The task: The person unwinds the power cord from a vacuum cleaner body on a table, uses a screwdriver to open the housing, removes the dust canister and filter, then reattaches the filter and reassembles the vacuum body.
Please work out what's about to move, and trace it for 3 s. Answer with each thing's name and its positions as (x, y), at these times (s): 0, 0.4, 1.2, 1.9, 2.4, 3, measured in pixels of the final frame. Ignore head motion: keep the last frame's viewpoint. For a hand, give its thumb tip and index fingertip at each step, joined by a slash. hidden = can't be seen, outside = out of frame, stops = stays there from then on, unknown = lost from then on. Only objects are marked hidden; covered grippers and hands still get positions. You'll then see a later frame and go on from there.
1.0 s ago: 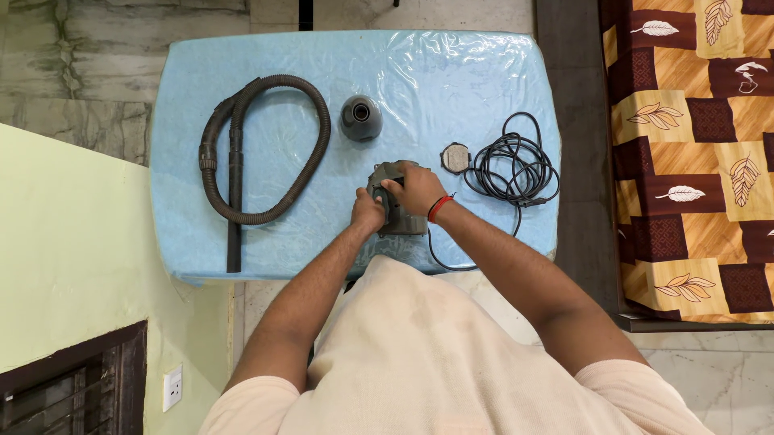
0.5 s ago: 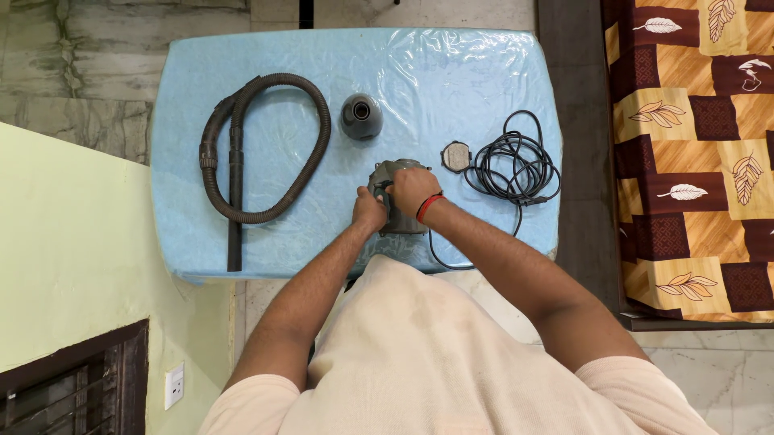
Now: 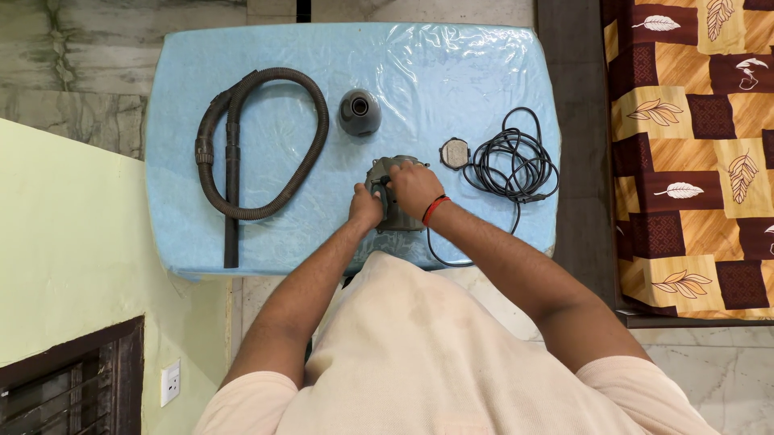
grey vacuum cleaner body: (395, 196) (392, 184) stops
black screwdriver: hidden (409, 163) (387, 166) (398, 165) stops
right hand: (390, 186)/(396, 177) (405, 163)/(411, 161) (397, 173)/(398, 165) (393, 163)/(401, 175) (391, 170)/(399, 165) (395, 170)/(398, 150)

